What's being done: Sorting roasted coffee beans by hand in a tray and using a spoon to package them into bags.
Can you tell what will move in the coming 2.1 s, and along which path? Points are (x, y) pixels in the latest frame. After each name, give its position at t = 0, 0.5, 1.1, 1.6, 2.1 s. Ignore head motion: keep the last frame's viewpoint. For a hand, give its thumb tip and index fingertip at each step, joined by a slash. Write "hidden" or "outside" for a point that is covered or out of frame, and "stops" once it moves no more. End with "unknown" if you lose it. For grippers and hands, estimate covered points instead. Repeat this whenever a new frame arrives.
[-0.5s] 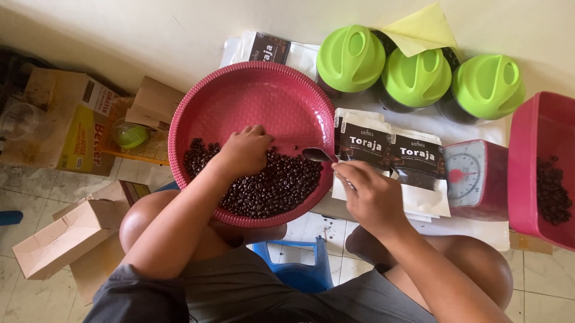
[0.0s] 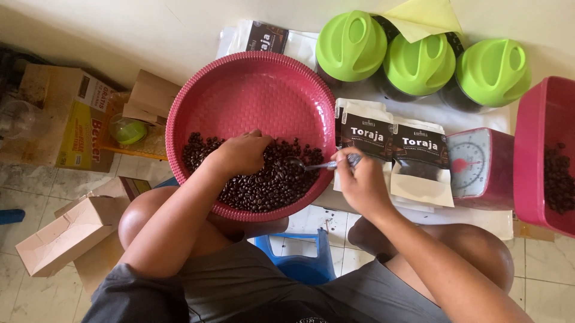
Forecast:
metal spoon: (324, 165) (338, 160) (347, 158) (353, 158) (355, 157)
left hand: (256, 153)/(268, 146) (261, 145)/(277, 134) stops
right hand: (342, 157)/(332, 160) (361, 149)/(351, 157) (372, 143)/(359, 152) (383, 144)/(369, 153) (385, 143)/(371, 153)

